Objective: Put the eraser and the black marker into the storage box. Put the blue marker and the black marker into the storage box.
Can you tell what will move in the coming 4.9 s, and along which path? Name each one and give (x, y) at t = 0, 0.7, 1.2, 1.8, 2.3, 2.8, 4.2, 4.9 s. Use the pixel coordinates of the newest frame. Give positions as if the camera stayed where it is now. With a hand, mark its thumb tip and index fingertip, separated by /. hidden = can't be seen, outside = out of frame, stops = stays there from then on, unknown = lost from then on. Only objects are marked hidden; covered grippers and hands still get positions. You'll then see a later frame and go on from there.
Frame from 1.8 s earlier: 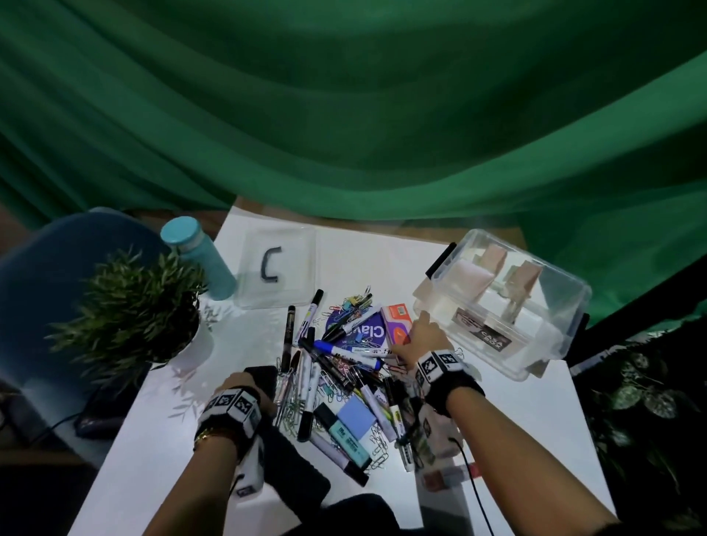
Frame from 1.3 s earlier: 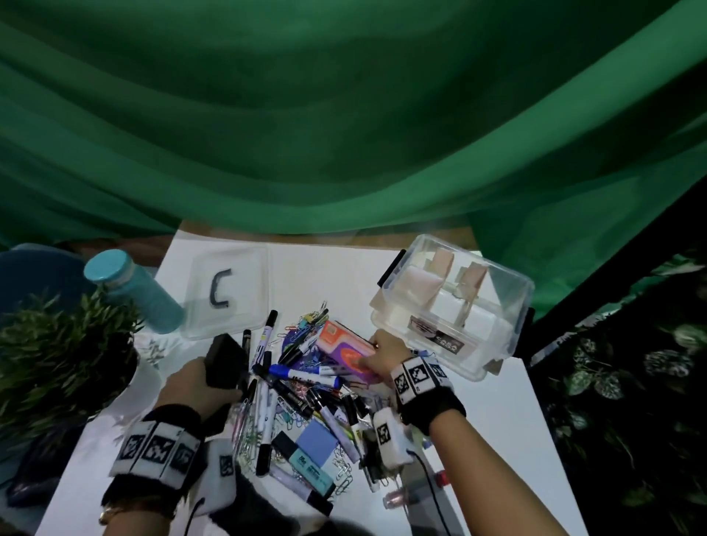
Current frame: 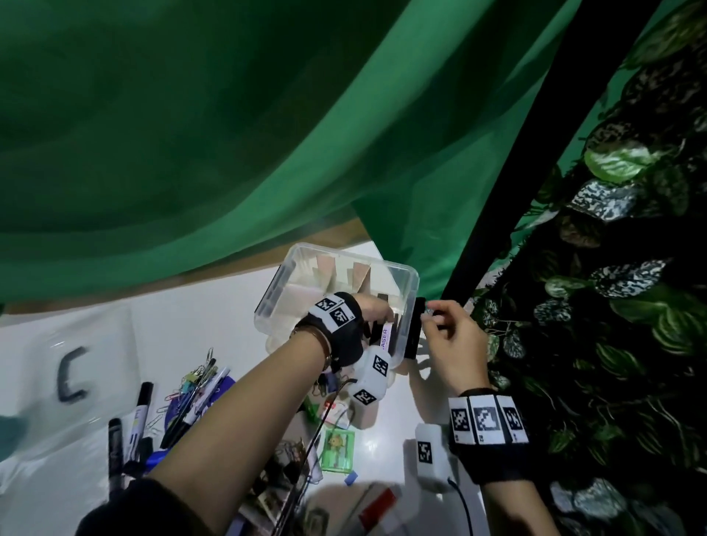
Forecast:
black whiteboard eraser: (378, 326) (366, 320) (368, 325) (361, 328) stops
orange and purple eraser: (388, 334) (384, 312) (382, 331) (375, 331) stops
black felt eraser: outside outside outside outside outside outside (355, 320) (347, 335)
left hand: (386, 320)/(388, 331) (356, 260)/(383, 303) (361, 272)/(370, 301) (370, 309)/(373, 329) outside outside (304, 344)/(317, 326) (187, 405)/(194, 389)
right hand: (427, 316)/(424, 305) (365, 323)/(391, 305) (390, 294)/(389, 297) (392, 305)/(388, 296) outside outside (351, 333)/(362, 329) (334, 331)/(349, 308)

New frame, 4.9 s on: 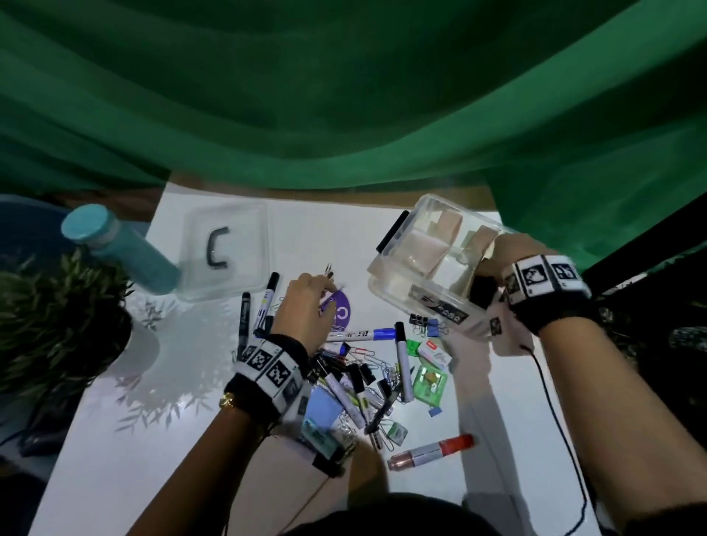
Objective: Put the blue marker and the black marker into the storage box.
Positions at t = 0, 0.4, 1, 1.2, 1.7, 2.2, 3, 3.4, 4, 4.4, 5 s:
pair of blue-capped markers: (362, 334) (362, 334) (346, 344) (348, 343) (362, 327) (396, 255) (461, 266) stops
pair of black-capped markers: (403, 360) (398, 337) (412, 324) (402, 338) (428, 308) (454, 264) (446, 262) (446, 262) (446, 262) (446, 262) hidden
red-capped marker: (431, 452) (431, 452) (431, 452) (431, 452) (431, 452) (431, 452) (431, 452) (428, 452) (424, 452) (410, 412) (309, 300)
bunch of black and white markers: (257, 311) (257, 311) (257, 311) (257, 311) (257, 311) (257, 311) (257, 311) (257, 311) (257, 311) (257, 311) (260, 286)
left hand: (328, 298)/(333, 288) (276, 338)/(262, 326) (307, 333)/(296, 327) (306, 318)/(298, 292) (354, 336)/(353, 320) (391, 269)/(391, 269) (378, 262)/(386, 256) (349, 413)/(354, 388) (357, 398)/(372, 375) (357, 391)/(368, 364) (247, 286)/(243, 290)
right hand: (473, 280)/(490, 264) (351, 382)/(379, 385) (403, 330)/(419, 330) (404, 348)/(414, 349) (416, 317)/(418, 336) (471, 243)/(472, 237) (484, 288)/(484, 276) (394, 381)/(409, 380) (426, 442)/(418, 426) (408, 435)/(415, 417) (309, 308)/(309, 296)

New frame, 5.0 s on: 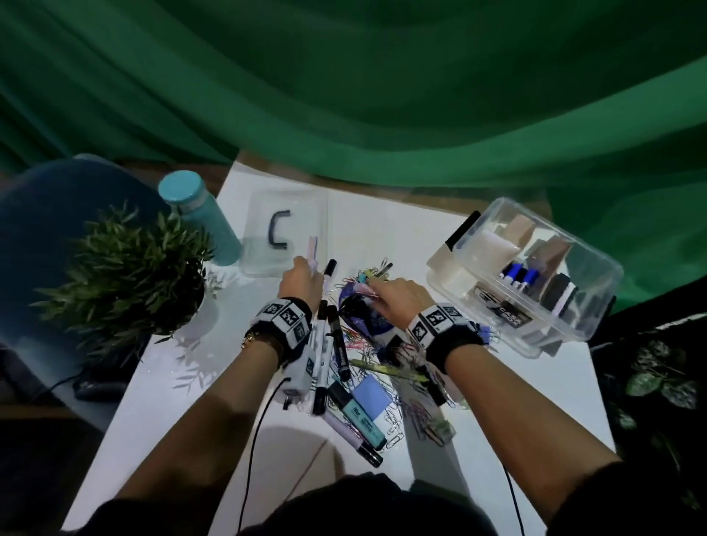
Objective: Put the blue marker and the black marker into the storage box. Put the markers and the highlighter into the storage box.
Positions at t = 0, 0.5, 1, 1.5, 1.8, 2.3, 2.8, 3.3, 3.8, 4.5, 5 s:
red-capped marker: (367, 291) (354, 311) (367, 302) (347, 287) (347, 289) (549, 237) (580, 220) hidden hidden hidden hidden
bunch of black and white markers: (319, 271) (328, 278) (318, 254) (300, 288) (298, 281) (322, 288) (323, 239) (544, 190) (557, 237) (544, 253) (512, 270)
left hand: (315, 268)/(308, 272) (328, 295)/(316, 289) (325, 269)/(313, 268) (311, 307)/(291, 304) (306, 301)/(290, 303) (331, 315)/(313, 306) (336, 257)/(310, 261) (555, 203)/(549, 203) (564, 269)/(553, 258) (549, 257)/(533, 248) (460, 227)/(461, 213)
right hand: (371, 298)/(371, 286) (373, 312)/(357, 299) (375, 305)/(370, 301) (374, 283)/(365, 280) (376, 292)/(367, 287) (519, 241)/(525, 260) (552, 232)/(562, 241) (610, 267)/(606, 256) (615, 290)/(616, 278) (600, 278)/(591, 269) (541, 247)/(545, 251)

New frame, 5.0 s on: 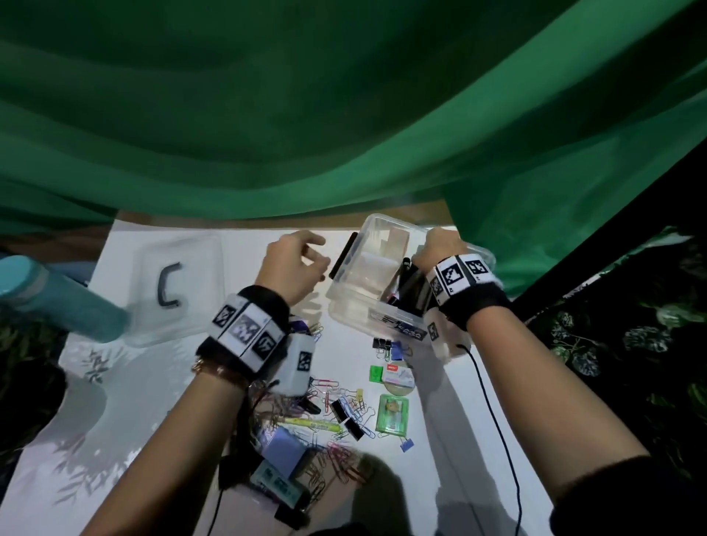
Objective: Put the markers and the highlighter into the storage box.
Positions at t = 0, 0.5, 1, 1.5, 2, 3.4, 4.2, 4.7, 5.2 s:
bunch of black markers and a yellow pen: (233, 405) (233, 405) (233, 405) (221, 397) (212, 410) (269, 377) (291, 399) (301, 404) (415, 370)
black-capped pen: (199, 415) (194, 419) (189, 423) (180, 424) (161, 421) (183, 430) (224, 438) (236, 425) (219, 312)
teal highlighter: (277, 484) (277, 484) (277, 484) (277, 484) (277, 484) (277, 484) (289, 484) (284, 431) (278, 374)
gray marker with black cap: (268, 510) (268, 510) (268, 510) (268, 510) (268, 510) (268, 510) (276, 521) (278, 464) (280, 402)
left hand: (323, 259)/(324, 242) (211, 381)/(199, 377) (192, 448)/(172, 445) (186, 442)/(178, 437) (175, 440)/(171, 446) (195, 444)/(204, 447) (257, 432)/(205, 440) (249, 444)/(212, 436) (252, 324)/(255, 338)
right hand: (423, 254)/(430, 256) (400, 273)/(406, 259) (234, 384)/(249, 387) (224, 407)/(239, 404) (204, 437)/(223, 435) (277, 399)/(283, 384) (296, 429)/(309, 411) (307, 438)/(327, 417) (381, 367)/(389, 377)

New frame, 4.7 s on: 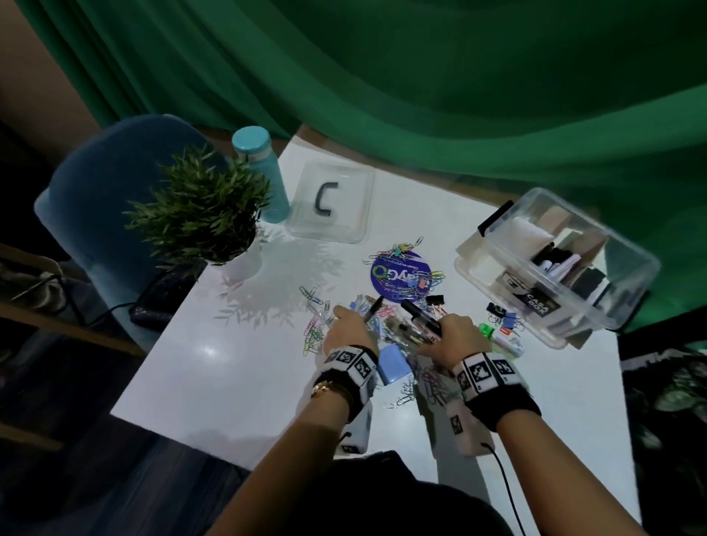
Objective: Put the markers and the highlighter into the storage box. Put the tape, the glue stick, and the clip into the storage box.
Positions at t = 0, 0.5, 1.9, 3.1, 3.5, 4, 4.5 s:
bunch of black markers and a yellow pen: (421, 322) (567, 315) (591, 257) hidden hidden hidden hidden
black-capped pen: (372, 311) (399, 213) hidden hidden hidden hidden hidden
teal highlighter: (399, 336) (416, 287) (557, 277) (563, 270) stops
gray marker with black cap: (395, 355) (414, 306) hidden hidden hidden hidden hidden
blue sticky note pad: (393, 364) (393, 364) (393, 364) (466, 274) (498, 278) (570, 259) hidden
small green box: (493, 367) (493, 367) (493, 367) (617, 275) (595, 274) hidden hidden
left hand: (369, 333)/(341, 316) (413, 236)/(410, 249) (579, 249)/(572, 253) (480, 290)/(459, 272) (515, 286)/(492, 257) (586, 290)/(554, 228) (499, 359)/(514, 332)
right hand: (418, 349)/(440, 341) (528, 305)/(538, 312) (614, 266)/(605, 257) (613, 268)/(652, 245) (610, 269)/(607, 269) (567, 269)/(590, 278) (599, 273)/(599, 267)

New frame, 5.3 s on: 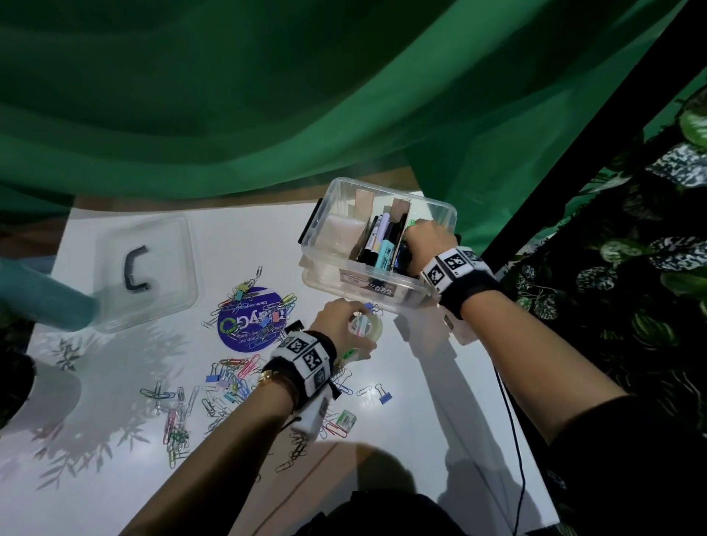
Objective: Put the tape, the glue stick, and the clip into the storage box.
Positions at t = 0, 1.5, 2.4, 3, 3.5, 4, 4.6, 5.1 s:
roll of clear tape: (365, 326) (420, 228) (420, 228) (420, 228) (420, 228) (420, 228) hidden hidden
small white eraser with red label: (358, 326) (406, 255) hidden hidden hidden hidden hidden hidden
black binder clip: (294, 328) (294, 328) (294, 328) (238, 341) hidden hidden (294, 186) hidden
black binder clip: (330, 389) (330, 389) (330, 389) (330, 389) (331, 385) (353, 257) hidden hidden
left hand: (375, 345)/(369, 312) (407, 276)/(381, 225) (324, 331)/(316, 333) (272, 327)/(282, 333) (286, 342)/(285, 320) (284, 310)/(263, 314) (326, 179)/(329, 181) (316, 172)/(319, 165)
right hand: (416, 256)/(414, 248) (416, 249)/(419, 246) (367, 268)/(371, 274) (355, 334)/(348, 331) (336, 399)/(326, 377) (349, 239)/(344, 249) (371, 164)/(369, 180) (359, 196)/(344, 204)

